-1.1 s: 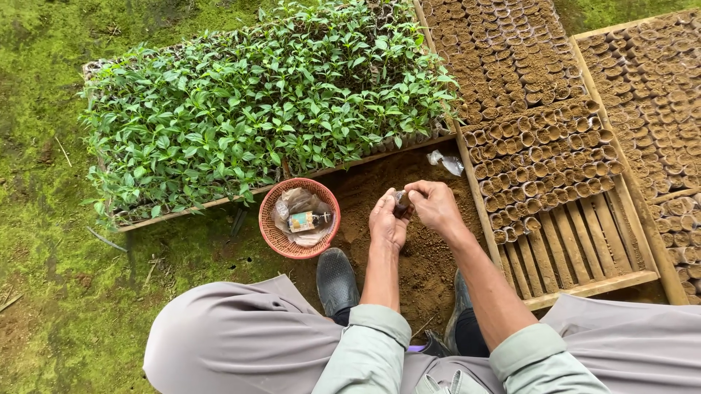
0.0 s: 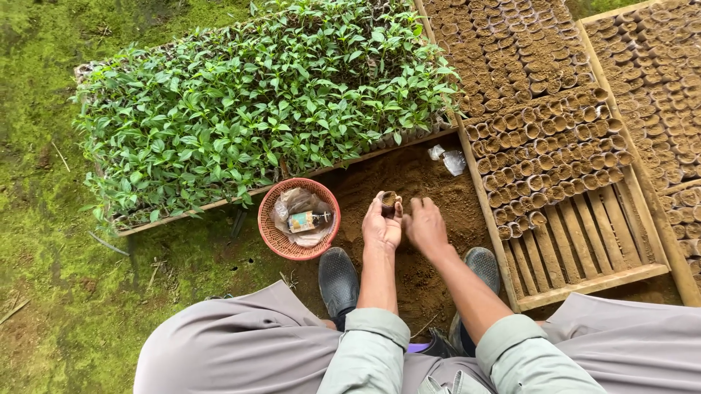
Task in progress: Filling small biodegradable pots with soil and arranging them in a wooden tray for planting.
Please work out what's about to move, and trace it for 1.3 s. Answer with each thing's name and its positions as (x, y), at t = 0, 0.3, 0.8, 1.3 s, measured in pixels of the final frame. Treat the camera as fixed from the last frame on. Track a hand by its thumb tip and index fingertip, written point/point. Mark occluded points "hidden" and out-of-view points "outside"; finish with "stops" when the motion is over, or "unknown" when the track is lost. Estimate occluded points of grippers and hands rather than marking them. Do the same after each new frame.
right hand: (408, 218)/(413, 204) (408, 235)/(402, 227) (397, 201)/(398, 193) (393, 198)/(396, 193)

